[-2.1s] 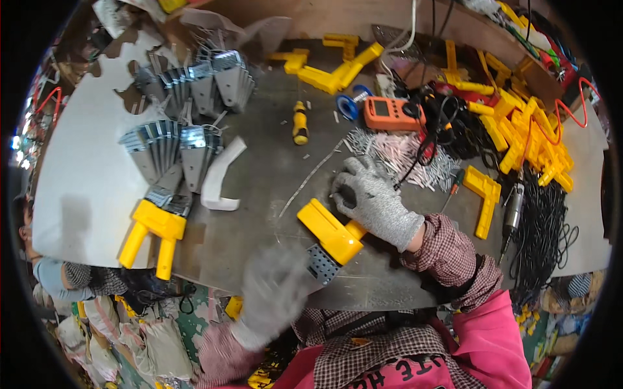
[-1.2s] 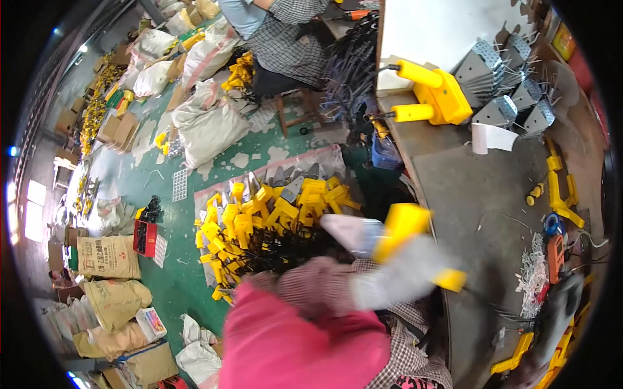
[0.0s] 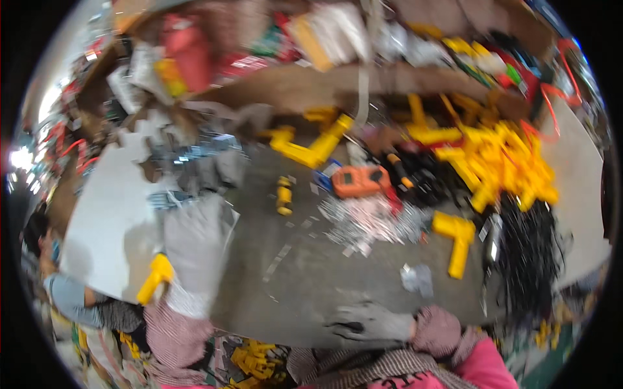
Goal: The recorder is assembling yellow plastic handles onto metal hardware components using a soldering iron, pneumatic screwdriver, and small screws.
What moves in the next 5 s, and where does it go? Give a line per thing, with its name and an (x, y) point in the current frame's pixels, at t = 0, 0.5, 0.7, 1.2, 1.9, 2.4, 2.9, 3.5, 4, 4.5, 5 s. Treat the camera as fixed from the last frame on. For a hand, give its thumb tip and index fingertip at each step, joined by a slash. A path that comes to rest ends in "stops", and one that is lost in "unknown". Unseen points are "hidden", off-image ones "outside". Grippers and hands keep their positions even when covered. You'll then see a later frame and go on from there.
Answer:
perforated triangular metal plate: hidden (378, 297) (383, 292) (387, 284) (397, 288) (385, 295) (373, 301) (377, 300) (370, 304) (400, 291) (378, 297)
black gasket: hidden hidden hidden (343, 303) (328, 309) (348, 306) (346, 307) hidden hidden hidden hidden
yellow plastic handle half: (458, 238) (458, 238) (458, 238) (458, 238) (458, 238) (460, 224) (331, 312) (329, 313) (333, 321) stops
left hand: (219, 224)/(216, 213) (357, 322)/(358, 282) (369, 314)/(353, 270) (338, 318)/(343, 281) (330, 324)/(337, 286) (351, 322)/(350, 276) (340, 302)/(336, 284) (335, 343)/(347, 297) (335, 346)/(355, 305) (343, 350)/(357, 309) (341, 348)/(357, 310)
right hand: (342, 336)/(330, 324) (429, 217)/(430, 209) (415, 206)/(412, 198) (362, 310)/(358, 297) (353, 317)/(345, 303) (448, 238)/(448, 204) (393, 320)/(395, 285) (409, 221)/(409, 208) (367, 302)/(361, 294) (362, 308)/(353, 293) (407, 218)/(409, 207)

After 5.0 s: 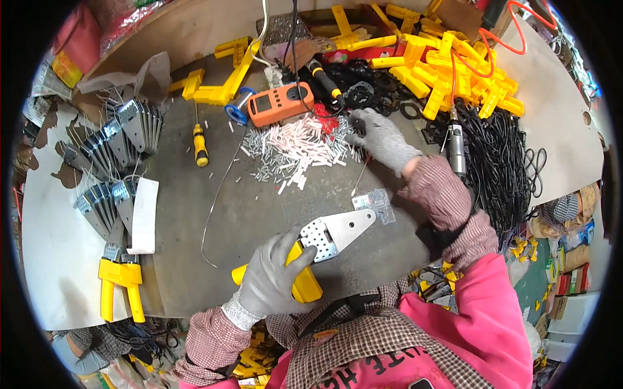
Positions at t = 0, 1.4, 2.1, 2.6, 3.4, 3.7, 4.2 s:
perforated triangular metal plate: (336, 232) (342, 221) (337, 233) (332, 235) (331, 234) (329, 229) (331, 228)
yellow plastic handle half: (296, 269) (308, 273) (301, 273) (303, 276) stops
silver pneumatic screwdriver: (457, 150) (457, 150) (420, 190) (384, 199) (384, 200) (392, 208) (390, 207)
left hand: (310, 300)/(314, 253) (321, 301)/(316, 243) (312, 302)/(315, 255) (321, 302)/(321, 255) (321, 300)/(323, 257) stops
right hand: (352, 134)/(353, 122) (332, 269)/(322, 260) (434, 171)/(425, 151) (395, 180)/(391, 166) (389, 183)/(384, 171) (400, 191)/(394, 179) (397, 189)/(390, 176)

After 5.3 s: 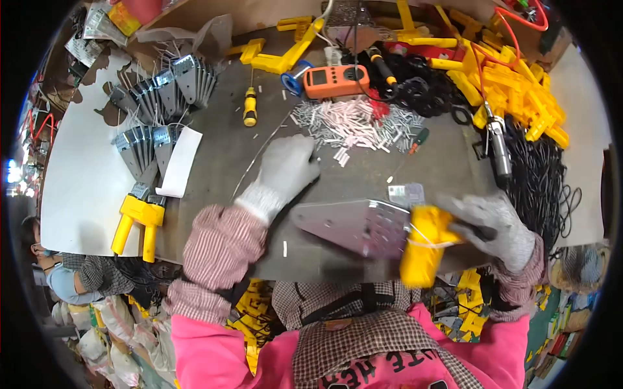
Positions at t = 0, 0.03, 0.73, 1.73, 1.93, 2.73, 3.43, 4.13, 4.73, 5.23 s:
perforated triangular metal plate: (352, 227) (367, 222) (335, 212) stops
yellow plastic handle half: (428, 243) (438, 248) (362, 230) stops
black power cord: hidden hidden hidden (472, 124) (466, 128) (469, 141) (479, 160) (459, 143) stops
left hand: (319, 166)/(310, 160) (319, 167)/(309, 161) (292, 159)/(297, 149) (326, 203)/(330, 201) (316, 209)/(322, 206) (312, 210)/(319, 206) (308, 208)/(317, 207) (356, 173)/(361, 171) (353, 178)/(358, 171) (355, 198)/(361, 186)
right hand: (456, 230)/(440, 203) (461, 235)/(448, 208) (501, 186)/(499, 179) (472, 103)/(478, 99) (502, 176)/(506, 173) (492, 222)/(488, 212) (504, 262)/(497, 251) (381, 170)/(378, 166) (378, 187)/(378, 180) (376, 196)/(371, 186)

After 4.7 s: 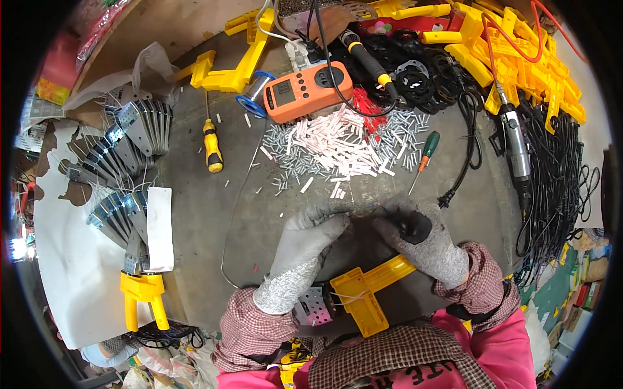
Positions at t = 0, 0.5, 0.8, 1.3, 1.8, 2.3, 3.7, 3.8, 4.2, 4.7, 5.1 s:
black power cord: (472, 148) (469, 150) (464, 152) (465, 149) (465, 151) (465, 150) (465, 151) (459, 149) (464, 151) (456, 144) (458, 152)
small white insulating sleeve: hidden hidden hidden (333, 203) (338, 221) (333, 216) hidden hidden (371, 223) (376, 210) hidden
left hand: (344, 221)/(349, 208) (351, 245)/(356, 230) (362, 235)/(366, 221) (327, 206)/(328, 201) (336, 227)/(339, 213) (336, 217)/(334, 206) (355, 248)/(363, 232) (365, 242)/(370, 222) (358, 238)/(354, 237) (309, 208)/(305, 189) (359, 128)/(369, 115)
right hand: (378, 227)/(376, 216) (377, 235)/(368, 220) (382, 229)/(369, 208) (383, 225)/(377, 228) (378, 237)/(376, 222) (375, 249)/(366, 234) (389, 242)/(375, 225) (389, 235)/(375, 221) (380, 246)/(375, 217) (387, 222)/(373, 209) (393, 213)/(369, 222)

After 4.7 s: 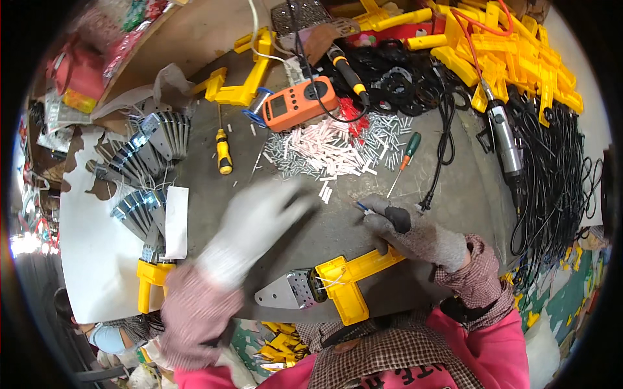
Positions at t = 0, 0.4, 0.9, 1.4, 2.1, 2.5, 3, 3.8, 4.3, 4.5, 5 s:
perforated triangular metal plate: (287, 292) (287, 292) (287, 292) (287, 292) (309, 294) (268, 275) stops
short red wire: hidden hidden (373, 195) (358, 208) (315, 286) (332, 267) (351, 245) (345, 250) hidden hidden hidden
left hand: (303, 204)/(301, 188) (351, 135)/(361, 123) (350, 219)/(380, 204) (335, 237)/(357, 223) (305, 254)/(311, 249) (339, 282)/(330, 279) (335, 258)/(336, 250) (336, 258)/(329, 233) (337, 264)/(335, 254) (322, 270)/(328, 265) (346, 267)/(340, 240)
right hand: (372, 217)/(363, 207) (376, 209)/(358, 219) (383, 201)/(367, 203) (379, 187)/(373, 165) (365, 273)/(350, 250) (354, 254)/(359, 244) (351, 241)/(356, 240) (350, 255)/(348, 246) (353, 256)/(350, 246) (346, 261)/(342, 250) (356, 259)/(355, 259)

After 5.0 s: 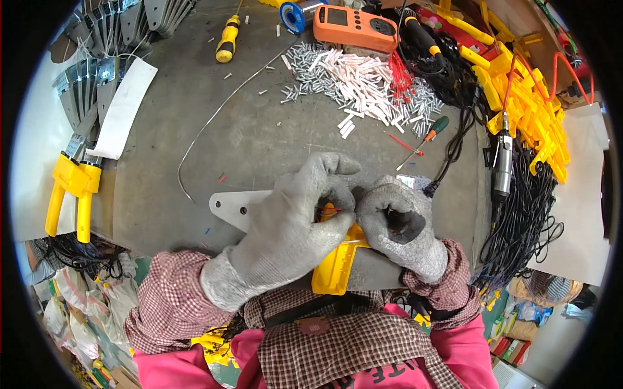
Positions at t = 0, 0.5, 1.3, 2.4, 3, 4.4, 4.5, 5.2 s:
small white insulating sleeve: hidden hidden hidden (411, 215) (355, 180) hidden hidden (354, 184)
short red wire: hidden hidden hidden (350, 206) (363, 215) hidden hidden hidden
left hand: (348, 222)/(352, 185) (339, 218)/(382, 209) (330, 208)/(358, 176) (328, 234)/(346, 223) (343, 224)/(342, 199) (348, 215)/(353, 193) (350, 216)/(354, 191) (340, 203)/(355, 175)
right hand: (364, 214)/(361, 213) (358, 220)/(360, 206) (364, 212)/(362, 188) (419, 229)/(406, 209) (374, 214)/(352, 192) (365, 222)/(361, 205) (366, 224)/(361, 208) (366, 221)/(357, 197)

